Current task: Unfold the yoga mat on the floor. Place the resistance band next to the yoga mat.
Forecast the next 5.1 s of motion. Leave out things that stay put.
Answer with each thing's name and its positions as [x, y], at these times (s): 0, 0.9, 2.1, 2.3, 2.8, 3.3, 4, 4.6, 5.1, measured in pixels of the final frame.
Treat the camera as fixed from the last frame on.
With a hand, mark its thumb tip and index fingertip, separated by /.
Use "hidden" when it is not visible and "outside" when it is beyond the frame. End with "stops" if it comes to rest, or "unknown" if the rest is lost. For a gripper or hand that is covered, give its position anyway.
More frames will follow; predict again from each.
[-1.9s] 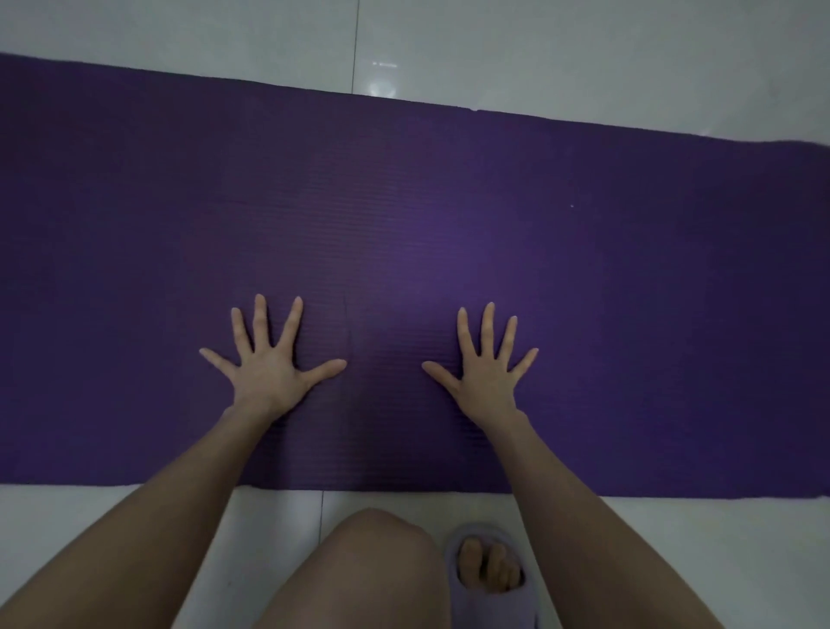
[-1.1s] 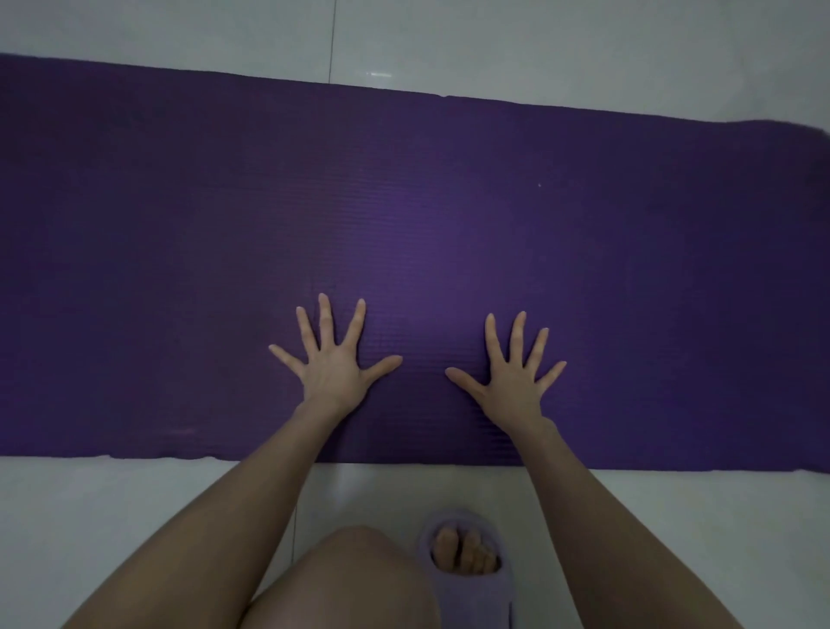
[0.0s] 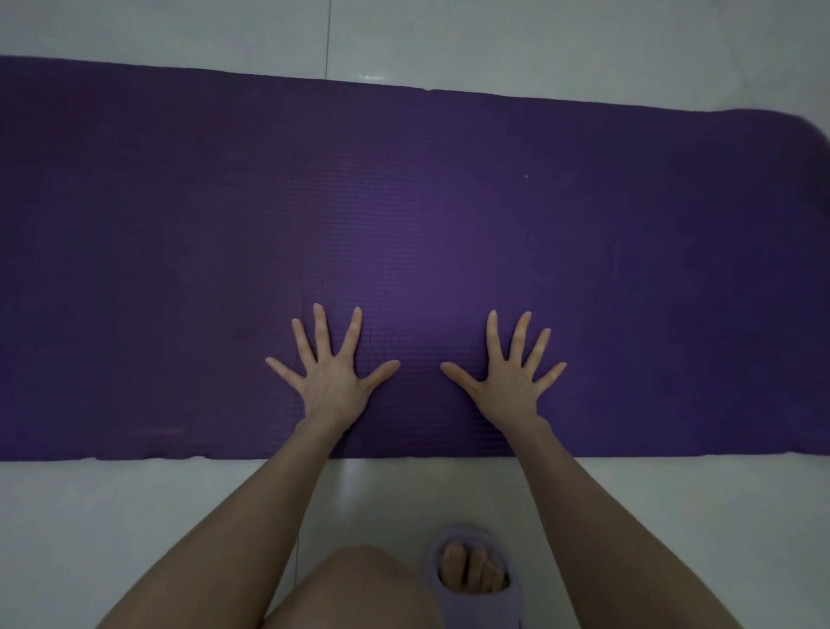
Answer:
purple yoga mat: [296, 270] [293, 267] [290, 286] [290, 287] [290, 288] [293, 248] stops
left hand: [399, 358]/[356, 305] [396, 355]/[352, 304] [390, 376]/[347, 323] [390, 376]/[347, 323] [391, 378]/[347, 325] [385, 366]/[331, 310] unknown
right hand: [440, 363]/[494, 311] [440, 361]/[492, 307] [437, 380]/[491, 326] [437, 380]/[492, 326] [440, 380]/[492, 324] [484, 352]/[529, 297] unknown

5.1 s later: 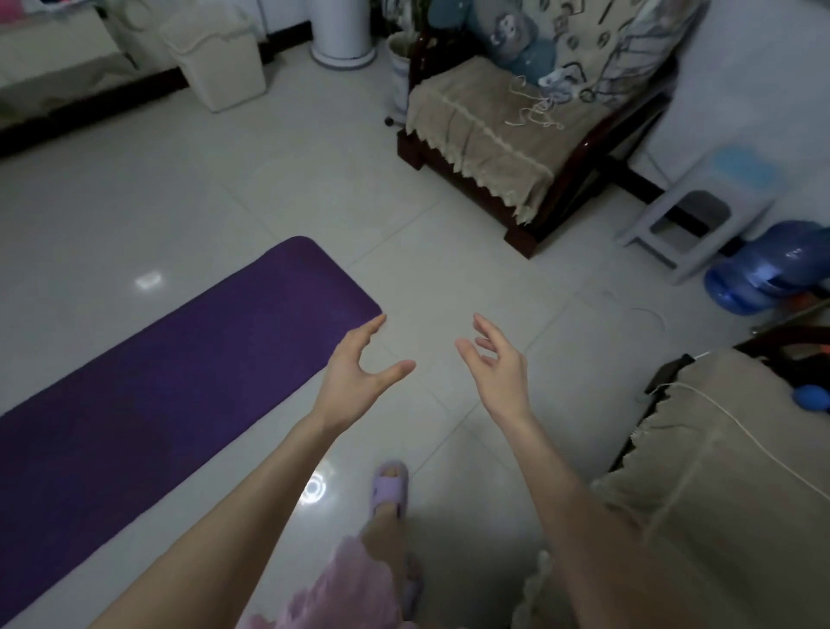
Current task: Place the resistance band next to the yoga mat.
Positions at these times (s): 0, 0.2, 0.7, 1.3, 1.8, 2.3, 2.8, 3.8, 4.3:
left hand: [413, 360]/[387, 311] [465, 289]/[439, 251] [486, 131]/[460, 111] [419, 18]/[391, 12] outside outside outside outside outside/[170, 2]
right hand: [458, 338]/[474, 314] [502, 271]/[514, 254] [512, 121]/[519, 114] [432, 14]/[432, 12] outside outside outside outside outside

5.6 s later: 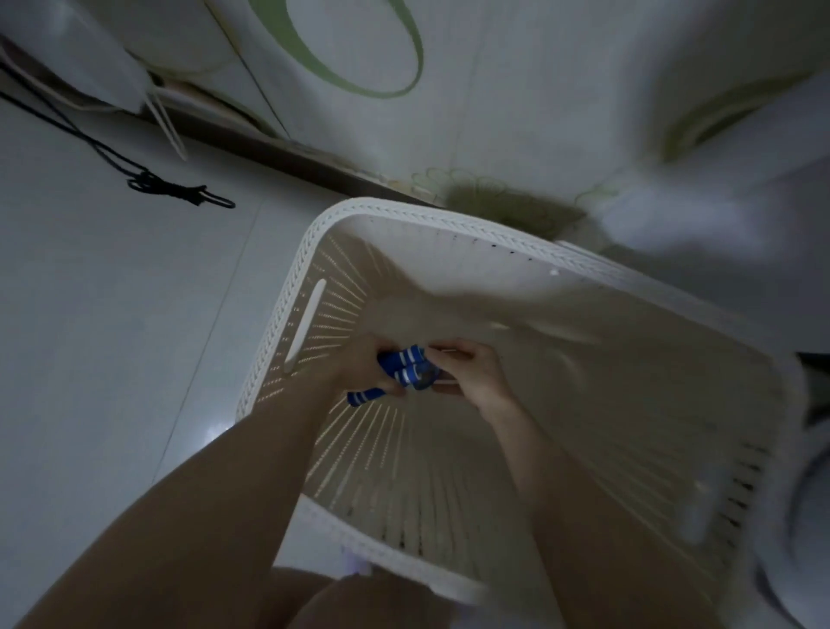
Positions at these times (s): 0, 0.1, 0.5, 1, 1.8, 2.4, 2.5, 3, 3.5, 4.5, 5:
blue resistance band: [399, 372] [406, 391] outside hidden hidden hidden hidden hidden hidden hidden outside
left hand: [401, 393]/[398, 370] [409, 414]/[403, 392] unknown
right hand: [426, 355]/[427, 350] [440, 370]/[442, 361] unknown

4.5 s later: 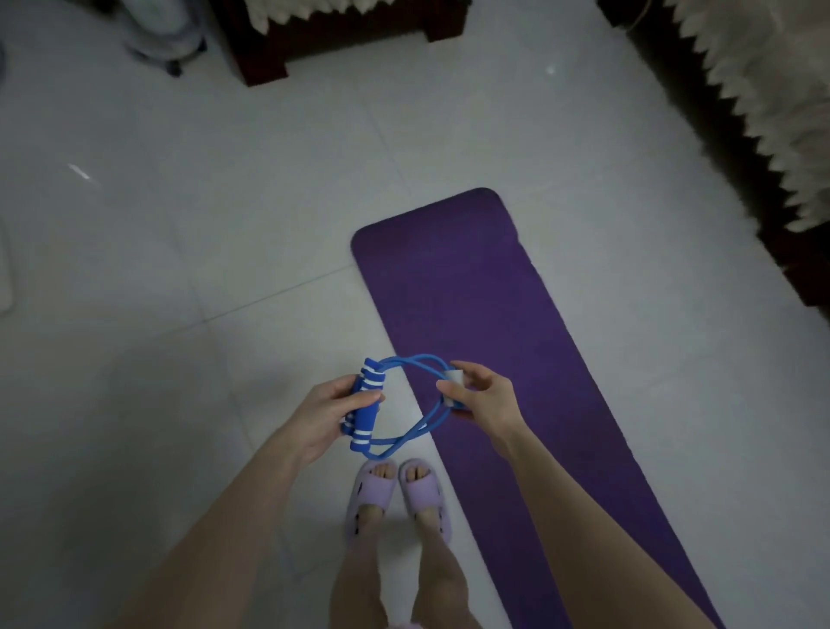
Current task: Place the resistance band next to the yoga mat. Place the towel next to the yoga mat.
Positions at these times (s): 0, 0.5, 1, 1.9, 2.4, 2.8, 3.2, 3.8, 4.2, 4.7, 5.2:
blue resistance band: [405, 405] [367, 391] [360, 364] stops
left hand: [378, 394]/[383, 385] [350, 386]/[351, 383] [348, 363]/[347, 361] [336, 369]/[317, 366] [299, 406]/[271, 391] [266, 483]/[226, 452] outside outside outside outside outside
right hand: [439, 384]/[447, 365] [382, 372]/[385, 360] [370, 351]/[373, 343] [362, 348]/[376, 332] [356, 361]/[367, 346] [338, 418]/[348, 388] [82, 524]/[106, 478] outside outside outside outside

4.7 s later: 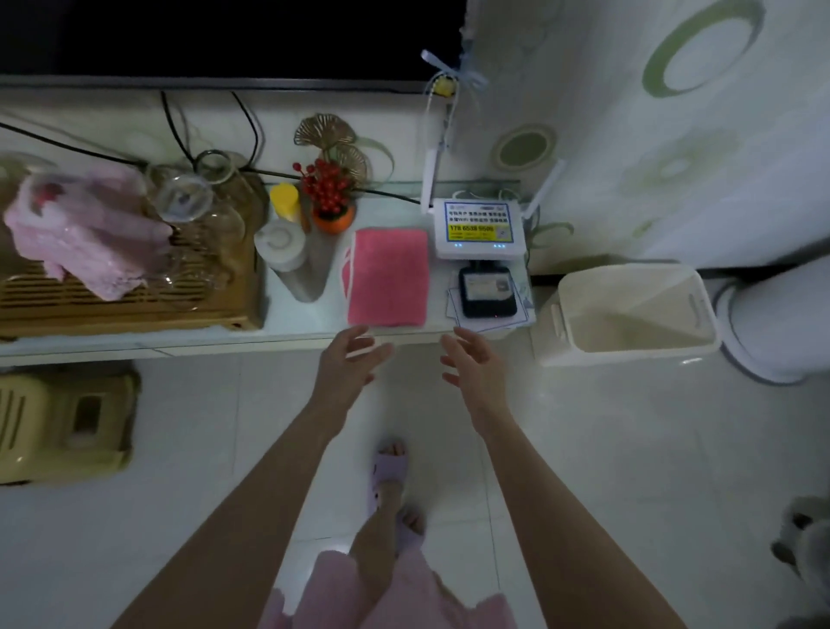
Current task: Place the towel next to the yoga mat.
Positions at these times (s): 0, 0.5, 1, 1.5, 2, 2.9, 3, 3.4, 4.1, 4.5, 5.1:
folded pink towel: [388, 276] [388, 276] [392, 274] [395, 285] [418, 293] outside outside outside outside outside outside
left hand: [390, 342]/[372, 323] [378, 297]/[358, 288] [385, 270]/[362, 278] [383, 275]/[381, 283] [405, 282]/[402, 281] [541, 618]/[548, 610] outside outside outside outside outside
right hand: [444, 337]/[452, 328] [414, 273]/[418, 270] [393, 256]/[415, 247] [401, 267]/[414, 256] [434, 272]/[451, 263] outside outside outside outside outside outside

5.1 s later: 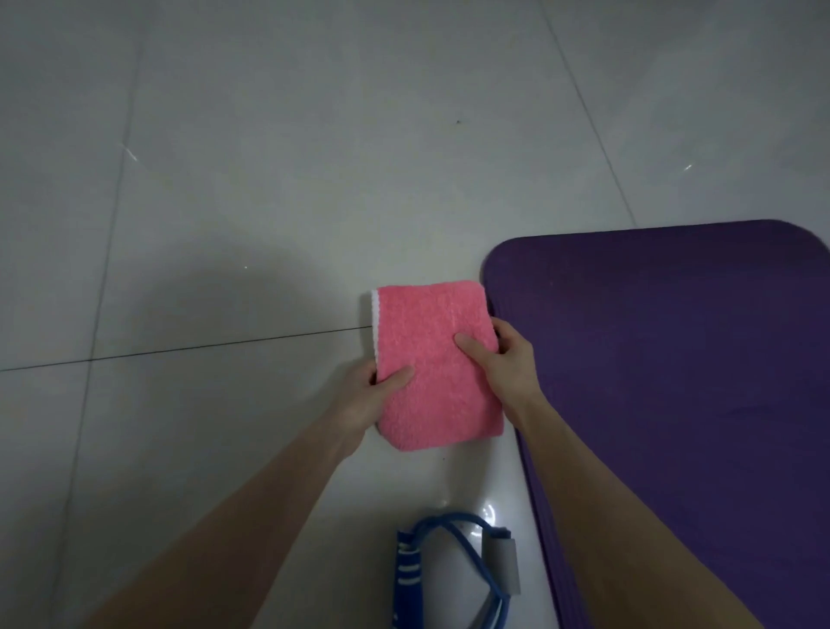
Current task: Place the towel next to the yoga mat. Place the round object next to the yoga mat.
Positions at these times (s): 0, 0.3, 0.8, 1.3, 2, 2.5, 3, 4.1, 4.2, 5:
folded pink towel: [437, 364] [435, 362] [422, 372] [422, 372] [422, 372] [422, 372] hidden hidden hidden hidden
left hand: [417, 365]/[413, 354] [414, 363]/[407, 357] [394, 416]/[343, 379] unknown
right hand: [457, 337]/[470, 321] [452, 336]/[473, 319] [528, 329]/[555, 310] unknown

